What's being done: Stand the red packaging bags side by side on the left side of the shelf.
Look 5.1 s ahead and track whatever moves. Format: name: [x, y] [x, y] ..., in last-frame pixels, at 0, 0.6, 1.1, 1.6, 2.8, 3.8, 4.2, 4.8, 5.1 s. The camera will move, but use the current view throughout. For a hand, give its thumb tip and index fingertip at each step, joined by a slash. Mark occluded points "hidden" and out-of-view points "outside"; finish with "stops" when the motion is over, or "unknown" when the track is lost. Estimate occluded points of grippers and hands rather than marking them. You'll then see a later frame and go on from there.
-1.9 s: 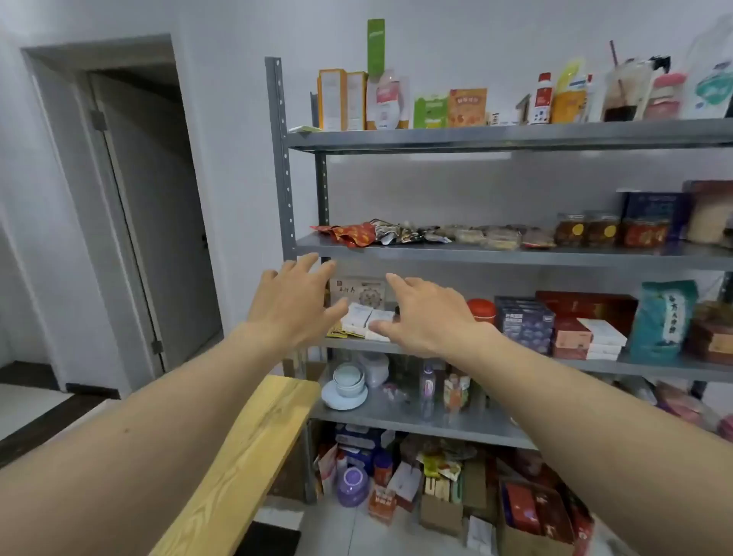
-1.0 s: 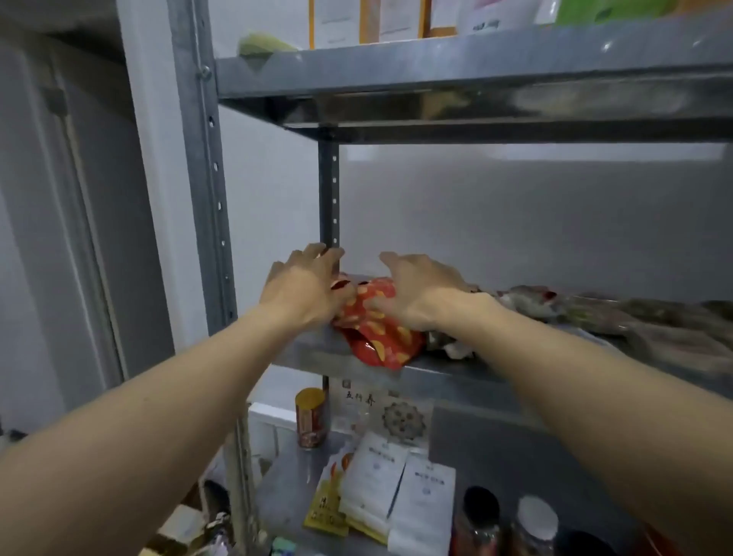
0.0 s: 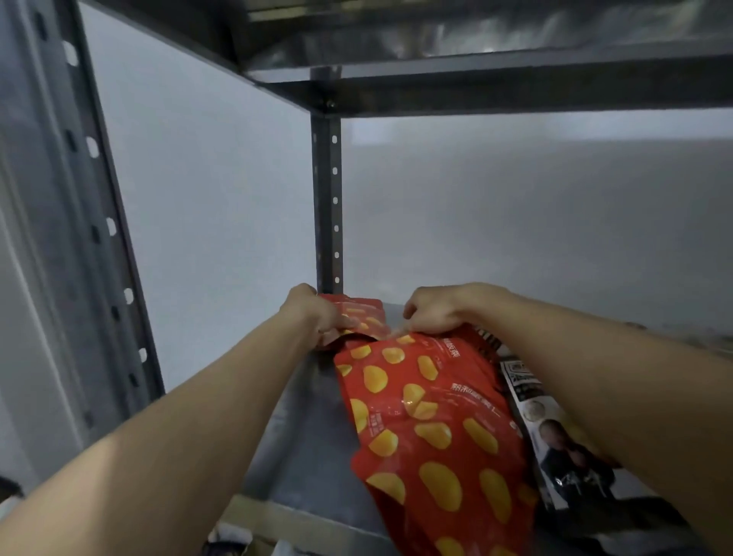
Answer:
red chestnut pouch: [357, 318] [378, 261] [383, 272] [379, 273] [377, 265] [377, 265] [377, 265] [377, 265] hidden
red chestnut pouch: [467, 340] [467, 340] [467, 340] [467, 340] [467, 340] [478, 311] [482, 265] [389, 271] [372, 291]
left hand: [361, 324]/[324, 299] [371, 284]/[346, 245] [374, 299]/[352, 247] [362, 282]/[339, 265] [438, 323]/[424, 322] [459, 315]/[427, 294] [455, 283]/[426, 253] [374, 298]/[350, 282] [360, 317]/[346, 299]
right hand: [383, 330]/[410, 325] [379, 288]/[406, 268] [386, 302]/[411, 266] [403, 288]/[435, 257] [481, 349]/[486, 345] [534, 332]/[529, 324] [485, 286]/[513, 283] [387, 284]/[420, 261] [375, 299]/[406, 274]

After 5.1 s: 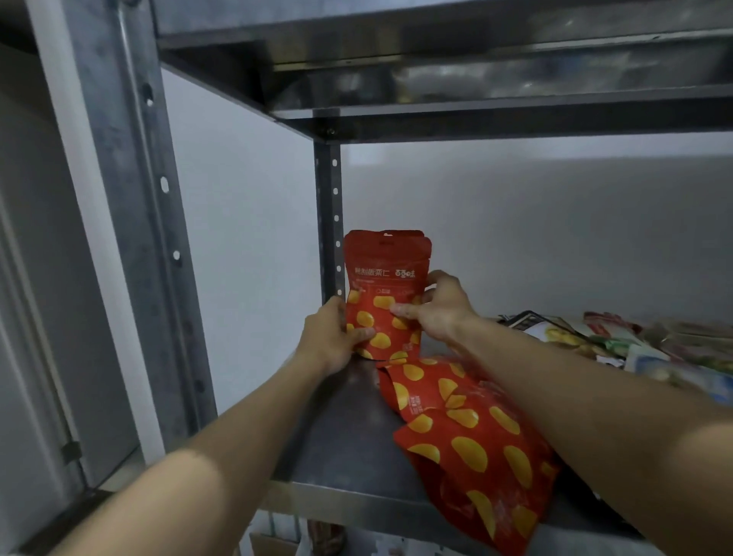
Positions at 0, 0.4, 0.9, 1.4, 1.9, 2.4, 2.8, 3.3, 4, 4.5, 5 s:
red chestnut pouch: [481, 464] [481, 464] [481, 464] [454, 436] [449, 340] [539, 311] [533, 323] [524, 322] [495, 314] [420, 350] [379, 352]
red chestnut pouch: [426, 386] [426, 386] [426, 386] [426, 386] [432, 385] [438, 384] [426, 387] [423, 405] [369, 323] [358, 310] hidden
left hand: [375, 323]/[359, 307] [368, 320]/[343, 311] [496, 400]/[432, 391] [456, 432]/[420, 411] [430, 353]/[384, 332] [441, 346]/[428, 334] [461, 400]/[414, 352] [451, 386]/[414, 360] [373, 343]/[336, 321] [390, 348]/[383, 313] [322, 310]/[359, 319]
right hand: [386, 305]/[411, 283] [404, 299]/[436, 276] [455, 364]/[486, 341] [463, 407]/[508, 417] [428, 368]/[434, 343] [518, 351]/[538, 321] [513, 363]/[528, 336] [503, 358]/[515, 333] [472, 358]/[482, 323] [414, 402]/[426, 334] [363, 406]/[394, 337]

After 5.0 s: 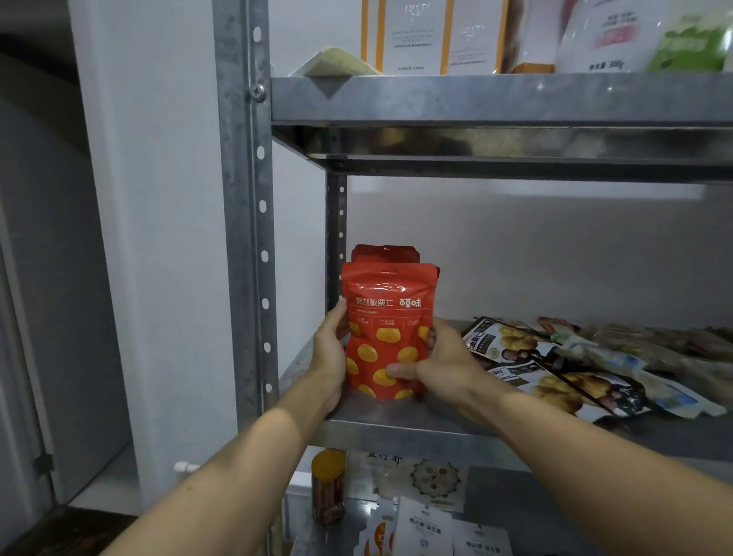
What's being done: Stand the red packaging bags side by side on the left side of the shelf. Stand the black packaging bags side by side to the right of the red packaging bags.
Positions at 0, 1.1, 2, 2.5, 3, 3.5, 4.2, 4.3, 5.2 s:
black and white chestnut pouch: [547, 392] [547, 392] [547, 392] [567, 414] [517, 391] [524, 359] [486, 308] [480, 306] [480, 303]
black and white chestnut pouch: [506, 342] [506, 342] [506, 342] [506, 342] [498, 339] [540, 295] [560, 265] [557, 266] [540, 265]
left hand: [347, 301]/[372, 309] [360, 304]/[359, 310] [515, 411]/[476, 375] [585, 384]/[546, 370] [538, 371]/[464, 332] [537, 338]/[475, 299] [486, 295]/[456, 271] [482, 292]/[449, 270] [486, 324]/[471, 291]
right hand: [378, 368]/[398, 322] [387, 326]/[418, 305] [531, 440]/[529, 385] [532, 339]/[528, 322] [511, 352]/[523, 331] [530, 315]/[556, 300] [541, 274]/[560, 276] [538, 277]/[559, 279] [522, 279]/[538, 277]

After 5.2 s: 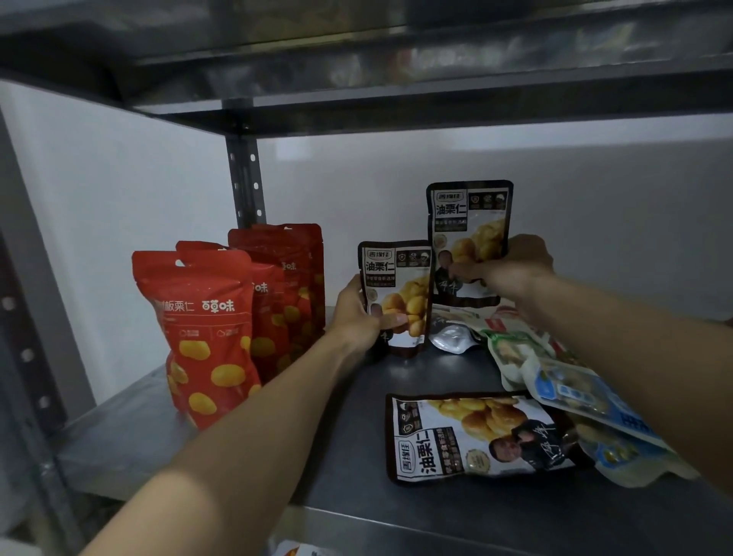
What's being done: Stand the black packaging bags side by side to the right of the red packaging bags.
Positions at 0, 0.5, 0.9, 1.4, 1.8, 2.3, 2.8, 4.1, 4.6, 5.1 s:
black and white chestnut pouch: [396, 295] [400, 291] [400, 290] [401, 245] stops
black and white chestnut pouch: [468, 243] [483, 242] [487, 233] [427, 252] [396, 299] [399, 308] stops
left hand: [405, 321]/[390, 279] [409, 317]/[392, 277] [403, 309]/[373, 276] [375, 304]/[369, 285] [381, 349]/[367, 296] [375, 358]/[368, 307] [411, 337]/[402, 307] [497, 332]/[487, 304] [474, 331]/[469, 301] [466, 320]/[467, 306]
right hand: [443, 263]/[477, 259] [459, 266]/[491, 256] [458, 257]/[490, 250] [407, 282]/[441, 263] [374, 331]/[408, 307] [364, 344]/[408, 317] [442, 329]/[462, 266] [511, 332]/[513, 323] [510, 326]/[505, 296] [502, 309]/[510, 310]

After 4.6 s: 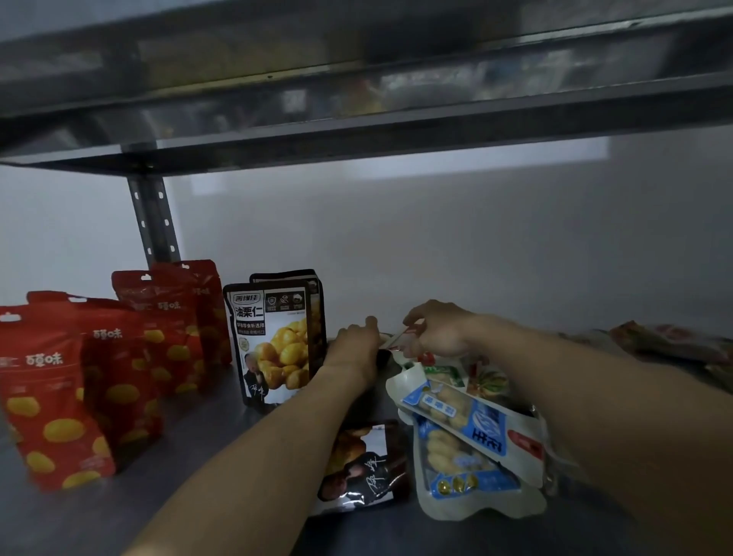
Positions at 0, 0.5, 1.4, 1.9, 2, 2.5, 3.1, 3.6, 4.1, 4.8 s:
black and white chestnut pouch: [357, 468] [357, 468] [357, 468] [357, 468] [357, 468] [346, 459] [345, 464] [327, 481] [256, 441] [265, 369]
black and white chestnut pouch: hidden hidden [416, 273] [366, 301] [362, 309] [361, 325] [340, 362] [335, 380] [333, 360] [344, 350]
left hand: [373, 356]/[370, 326] [363, 346]/[368, 331] [391, 312]/[384, 280] [334, 440]/[340, 379] [330, 470]/[340, 397] [265, 493]/[314, 442] [311, 480]/[250, 444] [290, 469]/[256, 431] [229, 475]/[210, 433] [247, 402]/[230, 362]
right hand: [399, 351]/[403, 319] [390, 334]/[406, 333] [423, 277]/[416, 270] [381, 309]/[377, 295] [378, 316]/[376, 301] [375, 330]/[376, 307] [357, 369]/[348, 352] [349, 386]/[345, 364] [348, 367]/[341, 340] [354, 362]/[351, 339]

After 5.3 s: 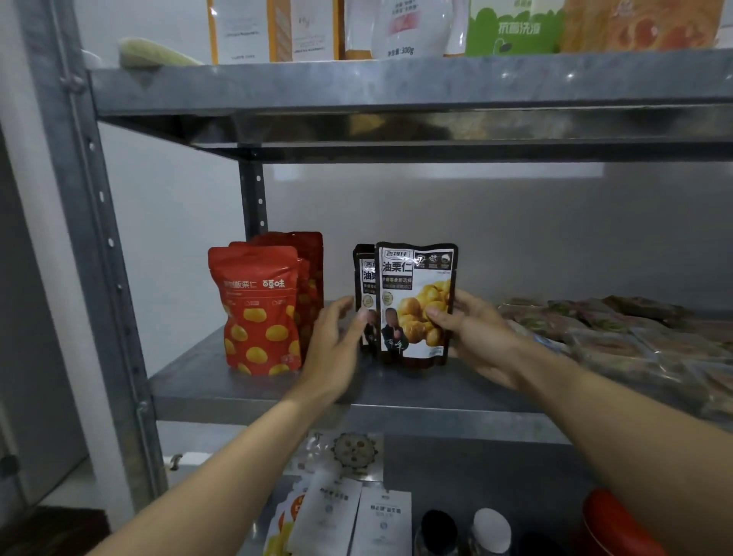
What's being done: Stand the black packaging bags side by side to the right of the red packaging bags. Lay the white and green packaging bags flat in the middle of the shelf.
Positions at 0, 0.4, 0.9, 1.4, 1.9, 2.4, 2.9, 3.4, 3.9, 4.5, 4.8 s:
black and white chestnut pouch: [366, 298] [389, 260] [389, 260] [386, 259] [385, 258] [418, 308] stops
black and white chestnut pouch: [415, 304] [389, 320] stops
white and blue snack packet: [538, 337] [538, 337] [538, 337] [538, 337] [538, 337] [538, 337] [538, 337] [538, 337] [518, 329] [510, 315] [509, 289]
left hand: [365, 310]/[356, 293] [378, 342]/[367, 316] [361, 291]/[396, 299] [358, 292]/[387, 295] [363, 289]/[376, 299] [360, 337]/[337, 314] [443, 379]/[413, 341] [534, 374]/[502, 332] [507, 313]/[491, 303] [484, 307]/[483, 307] [487, 297]/[475, 297]
right hand: [426, 311]/[417, 296] [397, 326]/[392, 313] [422, 281]/[391, 294] [411, 286]/[383, 296] [406, 283]/[395, 293] [413, 349]/[447, 299] [491, 408]/[496, 328] [565, 402]/[554, 333] [525, 352]/[524, 336] [520, 338]/[521, 317] [528, 283]/[541, 309]

